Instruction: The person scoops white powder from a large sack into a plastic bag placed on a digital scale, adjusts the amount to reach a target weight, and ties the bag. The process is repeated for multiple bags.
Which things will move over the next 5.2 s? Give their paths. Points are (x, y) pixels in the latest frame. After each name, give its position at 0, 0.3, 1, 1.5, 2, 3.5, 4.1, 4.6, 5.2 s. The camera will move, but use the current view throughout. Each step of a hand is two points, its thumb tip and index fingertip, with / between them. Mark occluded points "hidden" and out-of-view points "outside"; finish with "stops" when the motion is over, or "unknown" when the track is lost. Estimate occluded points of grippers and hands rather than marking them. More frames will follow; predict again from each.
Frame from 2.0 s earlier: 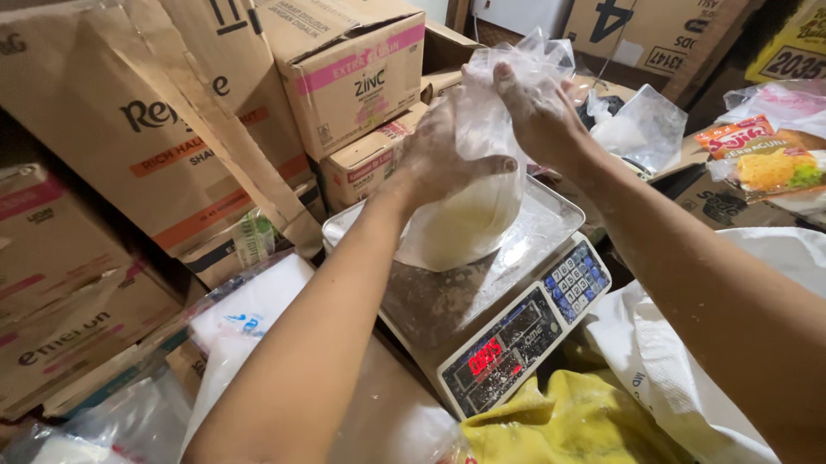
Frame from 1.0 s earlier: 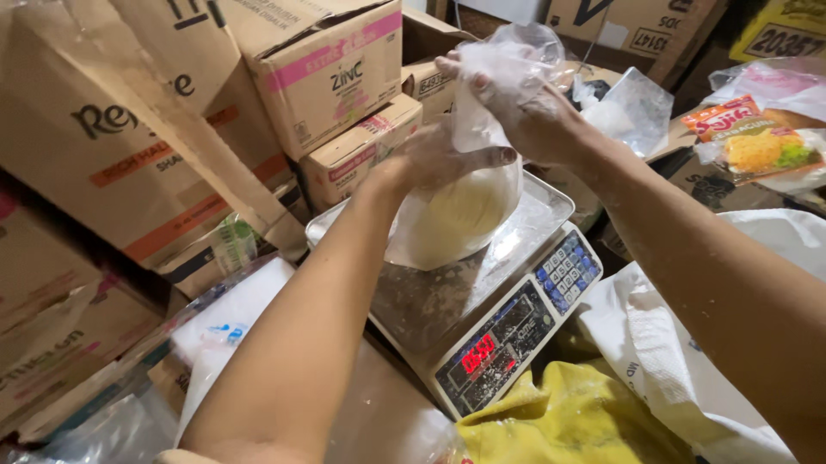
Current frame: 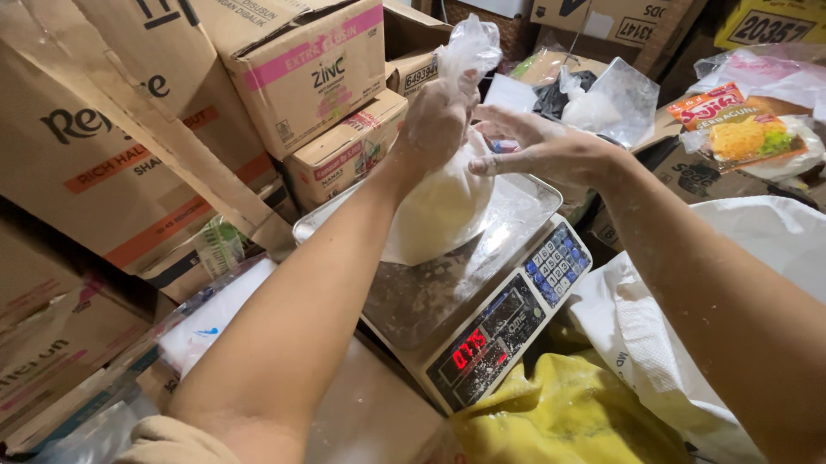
clear plastic bag filled with white powder: (441, 206) (445, 206) (441, 194) (446, 204) (446, 211) (464, 211) (449, 218) (454, 228) (437, 204)
left hand: (465, 84)/(465, 122) (468, 101)/(472, 62) (469, 140)/(426, 109) (468, 124)/(479, 115) (480, 134)/(465, 123) (495, 122)/(498, 152) (468, 199)/(482, 177) (480, 180)/(474, 180) (446, 86)/(448, 72)
right hand: (482, 174)/(478, 109) (479, 174)/(473, 109) (467, 89)/(465, 115) (465, 64)/(440, 94) (492, 77)/(479, 85) (549, 33)/(541, 44) (535, 174)/(537, 185) (561, 132)/(555, 152) (451, 105)/(457, 97)

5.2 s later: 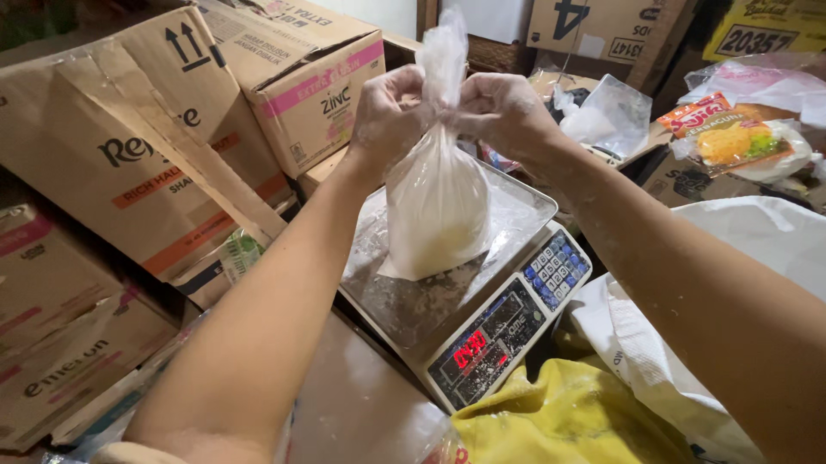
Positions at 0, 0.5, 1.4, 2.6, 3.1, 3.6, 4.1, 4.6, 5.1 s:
clear plastic bag filled with white powder: (438, 206) (433, 204) (443, 211) (446, 224) (460, 209) (606, 161) (448, 205) (455, 231) (460, 260)
left hand: (441, 99)/(443, 87) (430, 66)/(431, 70) (461, 137)/(470, 155) (465, 174)/(467, 171) (504, 148)/(491, 151) (512, 64)/(515, 73) (458, 123)/(462, 119) (459, 155)/(457, 152) (453, 173)/(461, 148)
right hand: (447, 116)/(452, 109) (447, 114)/(447, 117) (463, 71)/(463, 18) (501, 171)/(511, 183) (538, 137)/(521, 157) (493, 118)/(472, 131) (470, 128)/(461, 135) (471, 139)/(464, 157) (454, 162)/(467, 153)

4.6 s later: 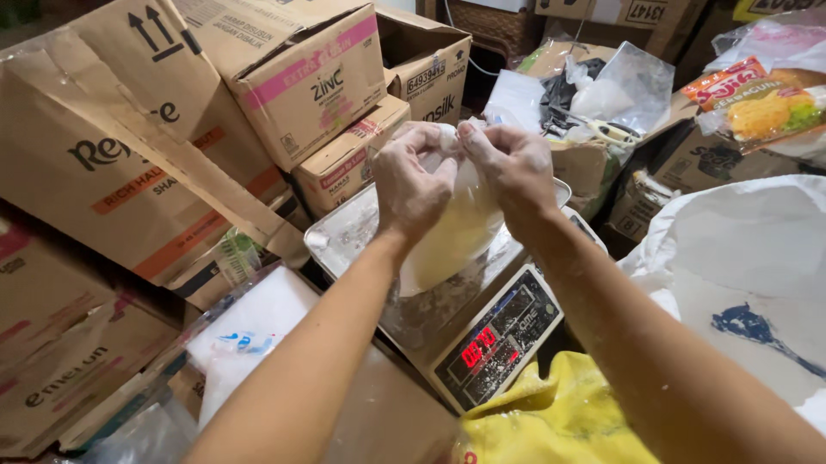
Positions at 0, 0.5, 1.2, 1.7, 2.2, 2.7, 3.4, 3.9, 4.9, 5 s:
clear plastic bag filled with white powder: (454, 232) (460, 263) (441, 235) (450, 233) (462, 232) (460, 229) (447, 237) stops
left hand: (455, 150)/(453, 148) (450, 171)/(458, 143) (423, 153)/(400, 136) (436, 146)/(408, 128) (450, 169)/(449, 159) (439, 156)/(444, 158) (443, 137)/(434, 142) (446, 158)/(461, 143) (448, 156)/(458, 155) (450, 149)/(458, 150)
right hand: (469, 133)/(462, 151) (451, 159)/(465, 147) (441, 153)/(489, 129) (469, 162)/(484, 147) (475, 161)/(490, 116) (472, 166)/(461, 147) (459, 154)/(454, 163) (454, 136)/(458, 164) (461, 168)/(466, 151) (465, 193)/(479, 146)

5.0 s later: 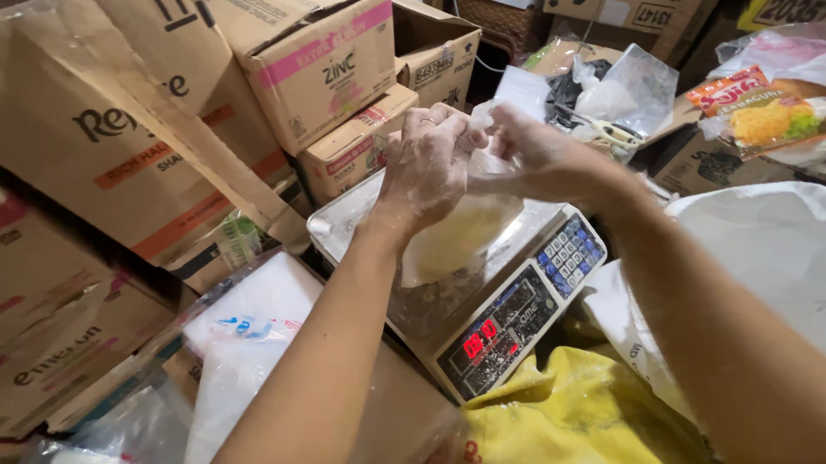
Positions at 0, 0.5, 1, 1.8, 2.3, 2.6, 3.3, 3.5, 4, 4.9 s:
clear plastic bag filled with white powder: (462, 226) (471, 244) (454, 236) (466, 217) (660, 250) outside outside outside outside outside
left hand: (471, 143)/(478, 144) (457, 127)/(465, 139) (471, 148)/(477, 155) (401, 242)/(403, 229) (539, 253)/(545, 237) outside outside outside outside outside
right hand: (482, 188)/(497, 142) (448, 132)/(451, 146) (449, 139)/(450, 126) (457, 143)/(489, 153) (783, 132)/(813, 170) outside outside outside outside outside

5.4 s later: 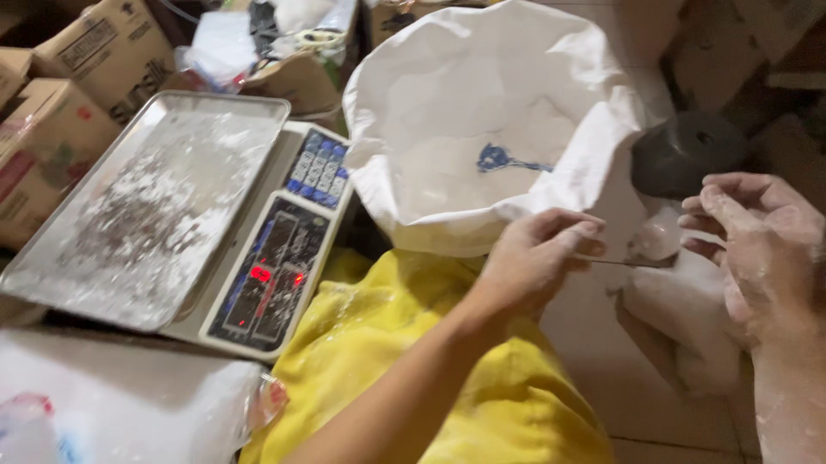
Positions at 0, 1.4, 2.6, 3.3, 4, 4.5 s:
left hand: (585, 228)/(598, 230) outside outside outside outside (6, 414)/outside
right hand: (710, 193)/(710, 186) outside outside outside outside outside

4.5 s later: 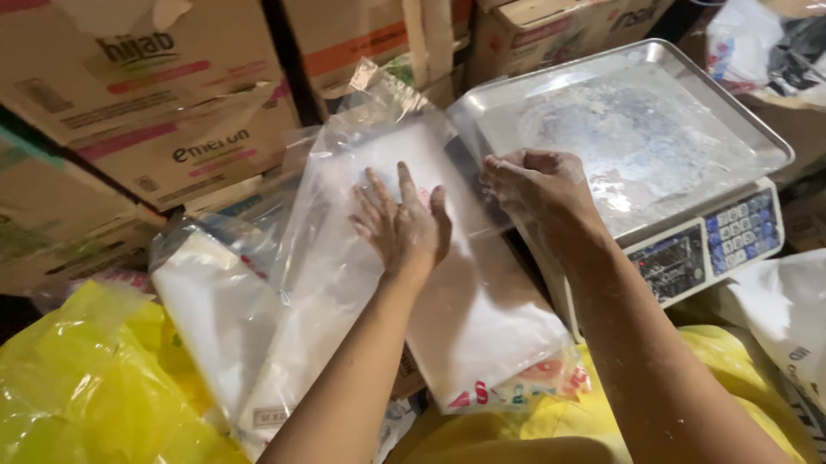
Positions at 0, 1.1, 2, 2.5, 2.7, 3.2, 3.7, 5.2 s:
empty clear plastic bag: (478, 161) (736, 240) (719, 292) (774, 281) (752, 267) outside outside outside
left hand: (441, 186)/(398, 162) (523, 208)/(513, 229) (731, 294)/(702, 293) (735, 259)/(710, 283) (701, 230)/(721, 238) outside/(776, 233) (807, 269)/outside outside
right hand: (488, 159)/(489, 175) outside (775, 265)/(743, 266) outside/(782, 286) (822, 303)/(824, 301) outside (809, 317)/outside (804, 366)/outside

